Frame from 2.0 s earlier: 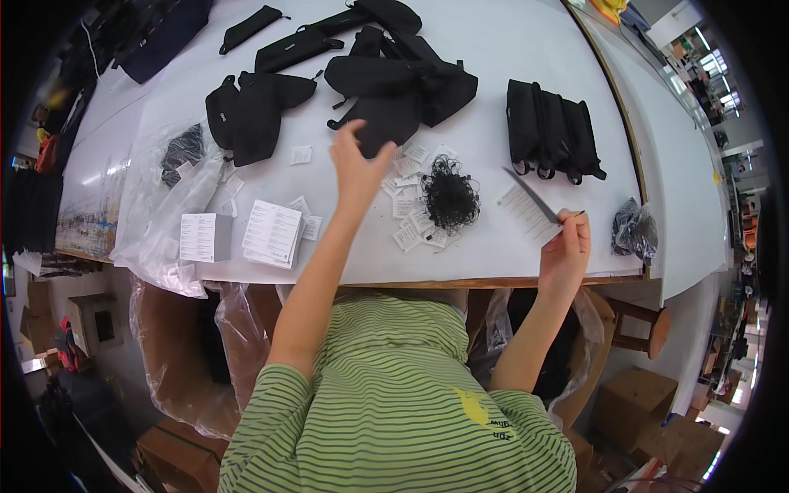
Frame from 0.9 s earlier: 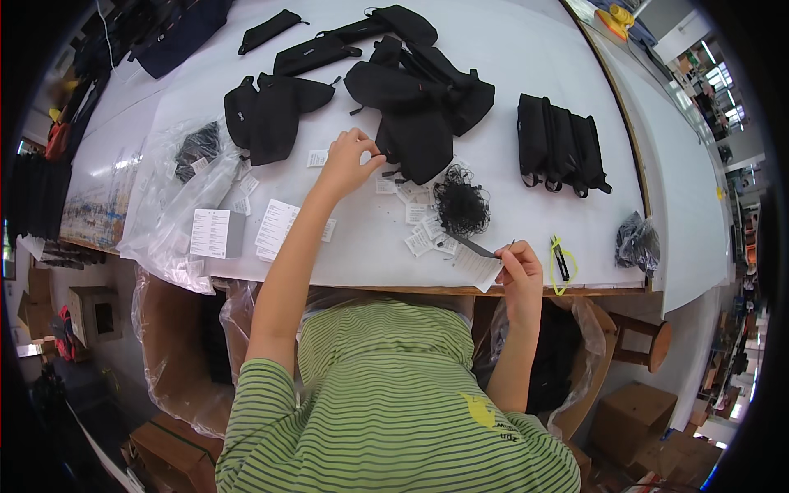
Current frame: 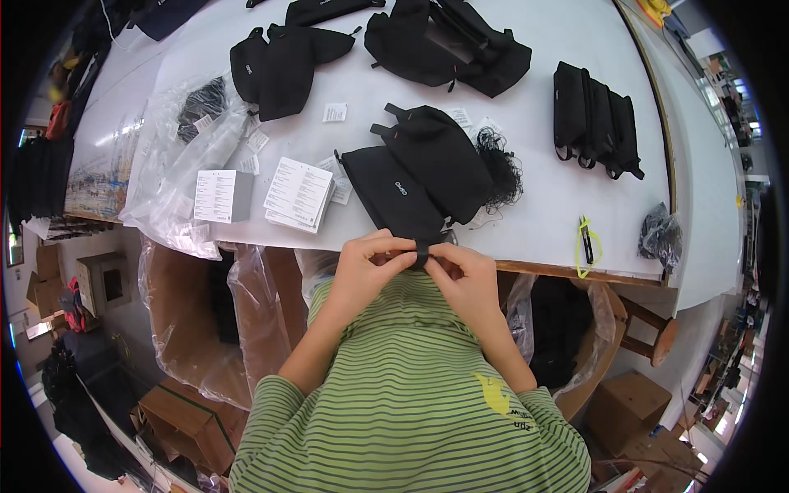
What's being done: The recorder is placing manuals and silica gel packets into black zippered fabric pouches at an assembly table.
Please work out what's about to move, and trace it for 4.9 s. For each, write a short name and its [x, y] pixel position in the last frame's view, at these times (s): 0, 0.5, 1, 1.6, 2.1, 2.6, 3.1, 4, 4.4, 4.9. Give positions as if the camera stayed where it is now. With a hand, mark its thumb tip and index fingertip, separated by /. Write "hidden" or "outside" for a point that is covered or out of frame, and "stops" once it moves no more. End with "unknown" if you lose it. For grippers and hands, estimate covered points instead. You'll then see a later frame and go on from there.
black hang tag with white leaflet and string: [415, 252] [410, 258] [406, 265] [429, 284] [412, 285] [443, 291] [445, 293] hidden hidden hidden
left hand: [413, 259]/[413, 244] [417, 262]/[416, 254] [370, 248]/[371, 243] [392, 253]/[394, 259] [406, 264]/[408, 265] [421, 279]/[418, 276] [421, 279]/[417, 276] [435, 305]/[429, 299] [407, 270]/[406, 256] [377, 217]/[376, 203]
right hand: [428, 261]/[430, 251] [425, 270]/[431, 261] [428, 263]/[428, 254] [435, 261]/[438, 246] [425, 279]/[430, 274] [433, 264]/[434, 265] [434, 263]/[435, 267] [413, 256]/[417, 238] [411, 236]/[411, 201] [404, 240]/[417, 198]

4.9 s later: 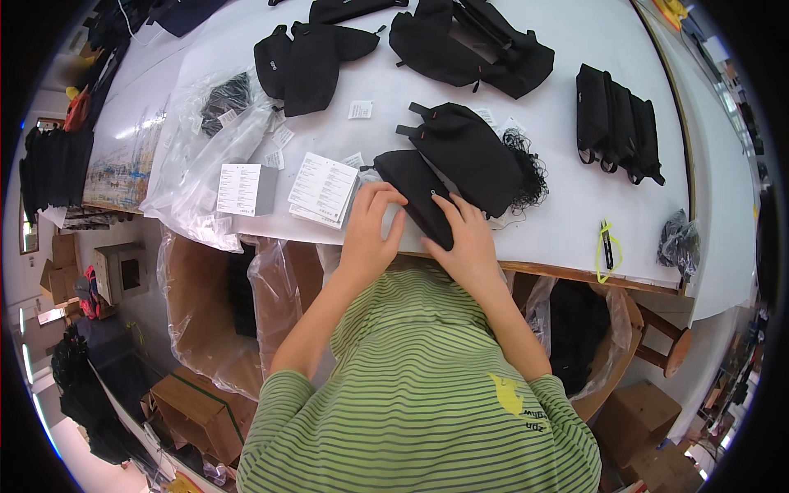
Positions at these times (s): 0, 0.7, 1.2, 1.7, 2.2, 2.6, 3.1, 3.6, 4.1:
black zippered pouch: [415, 195] [433, 224] [432, 234] [425, 240] [431, 230] [428, 227] [431, 236] stops
black hang tag with white leaflet and string: hidden hidden hidden [472, 281] [489, 273] [530, 273] [576, 276] [564, 182] [535, 173]
left hand: [401, 214]/[401, 200] [415, 241]/[430, 224] [412, 252]/[428, 238] [410, 271]/[420, 254] [426, 258]/[440, 222] [427, 249]/[435, 222] [420, 261]/[432, 249] [420, 257]/[426, 241] [408, 256]/[414, 238]
right hand: [427, 239]/[441, 197] [464, 229]/[459, 221] [456, 248]/[453, 238] [451, 220]/[448, 213] [476, 283]/[495, 241] [520, 270]/[530, 267] [564, 280]/[568, 278] [578, 184]/[561, 179] [535, 177]/[529, 186]

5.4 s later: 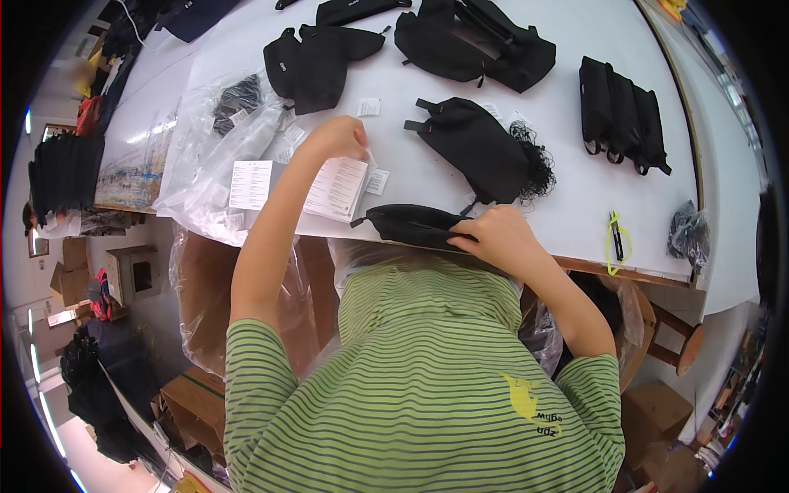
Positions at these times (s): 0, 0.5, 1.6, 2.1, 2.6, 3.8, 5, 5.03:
black zippered pouch: [419, 227] [425, 225] [428, 222] [414, 211] [448, 248] [426, 234] stops
white silica gel packet: [369, 157] [425, 179] hidden hidden hidden hidden hidden hidden
left hand: [363, 155]/[359, 147] [414, 173]/[409, 166] [411, 229]/[401, 206] [421, 207]/[413, 188] [448, 228]/[452, 214] [421, 195]/[438, 207] [430, 201]/[444, 205] [424, 196]/[441, 203]
right hand: [453, 243]/[459, 232] [453, 241]/[461, 231] [456, 234]/[465, 221] [445, 245]/[459, 238] [489, 198]/[471, 187] [442, 258]/[447, 253] [455, 229]/[467, 227] [448, 240]/[459, 239]

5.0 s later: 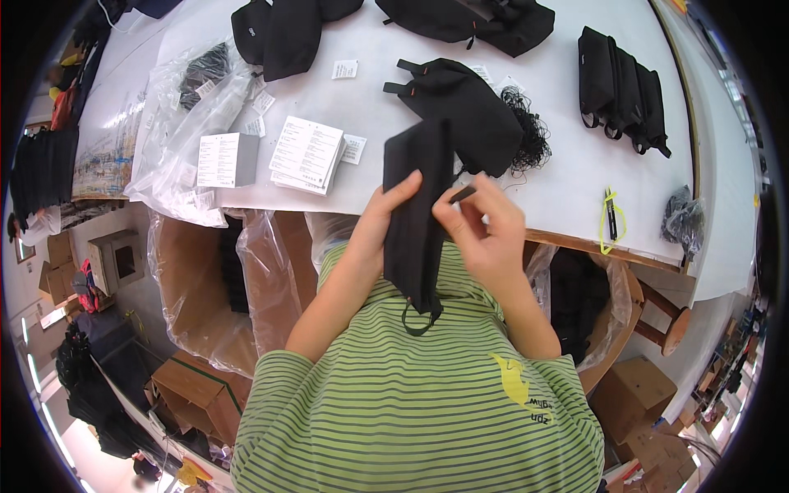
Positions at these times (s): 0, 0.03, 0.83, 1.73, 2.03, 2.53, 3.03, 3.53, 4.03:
black zippered pouch: [417, 216] [412, 212] [391, 172] [440, 181] [452, 188] [477, 218] [510, 216] [694, 106] [655, 116]
left hand: [413, 172]/[428, 175] [406, 166]/[425, 174] [360, 150]/[380, 143] [386, 176]/[376, 150] [391, 190]/[386, 177] [425, 179]/[422, 171] [434, 185]/[444, 182] [400, 229]/[410, 225] [417, 217]/[425, 219]
right hand: [441, 205]/[454, 203] [433, 217]/[446, 215] [457, 229]/[466, 222] [482, 205]/[487, 181] [506, 211]/[507, 190] [513, 230]/[526, 190] [526, 250]/[519, 204] [686, 126]/[701, 122] [661, 128]/[663, 127]

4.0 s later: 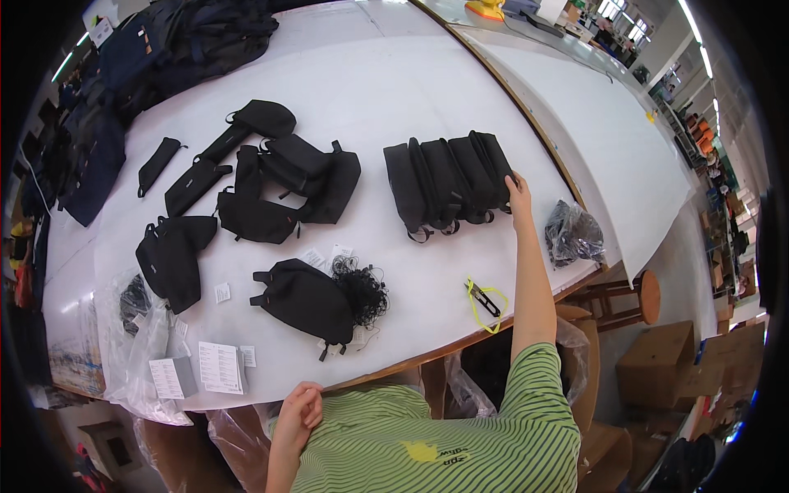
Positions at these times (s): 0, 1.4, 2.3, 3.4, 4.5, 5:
black zippered pouch: [493, 169] [474, 181] stops
black zippered pouch: [307, 299] [307, 299] [254, 289] stops
black hang tag with white leaflet: hidden [220, 370] [224, 367] [304, 387] [311, 401] [314, 399]
black tag string: hidden hidden hidden [364, 325] [346, 338] [349, 324]
left hand: [311, 392]/[319, 390] [214, 389]/[214, 384] [223, 378]/[199, 364] [321, 401]/[294, 372] [319, 397]/[313, 395] [320, 394]/[315, 393]
right hand: [505, 173]/[509, 169] [303, 289]/[306, 258] [320, 319]/[319, 308] [395, 309]/[399, 303] [366, 340]/[368, 335] [360, 327]/[364, 321]

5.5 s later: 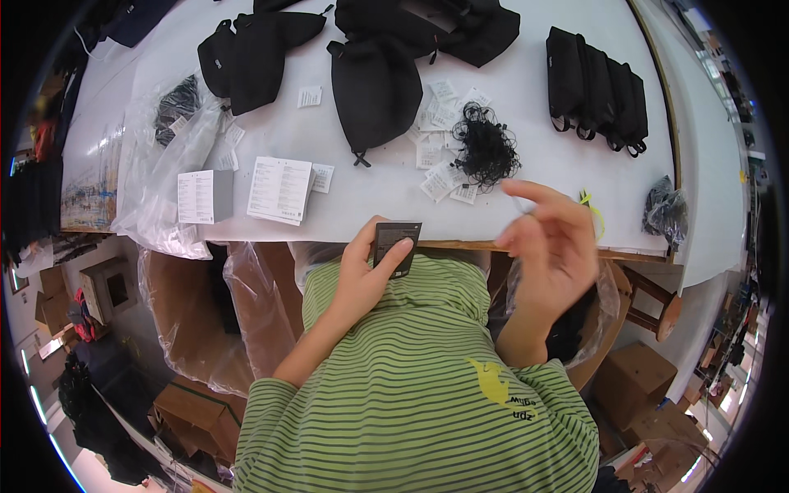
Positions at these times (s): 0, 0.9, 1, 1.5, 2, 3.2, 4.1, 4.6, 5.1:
black zippered pouch: [376, 92] [376, 92] [376, 92] [376, 92] [376, 92] [376, 92] [395, 159] [395, 154] [392, 153]
black hang tag with white leaflet: [394, 248] [454, 197] [447, 194] [423, 220] [418, 220] [425, 225] [468, 220] [460, 223] [462, 229]
black tag string: [523, 206] [534, 204] [544, 209] [423, 194] [430, 188] [429, 191] [457, 197] [458, 200] [462, 207]
left hand: [408, 241]/[402, 238] [462, 196]/[458, 184] [453, 196]/[448, 183] [426, 227]/[431, 206] [410, 228]/[426, 205] [400, 163]/[391, 149] [368, 148]/[381, 126] [399, 226]/[417, 219] [403, 223]/[402, 209]
right hand: [504, 202]/[513, 191] [583, 208]/[587, 206] [542, 212]/[548, 209] [450, 219]/[458, 214] [448, 222]/[455, 215] [443, 230]/[445, 231] [484, 214]/[485, 218] [475, 222]/[477, 223] [468, 228]/[472, 225]

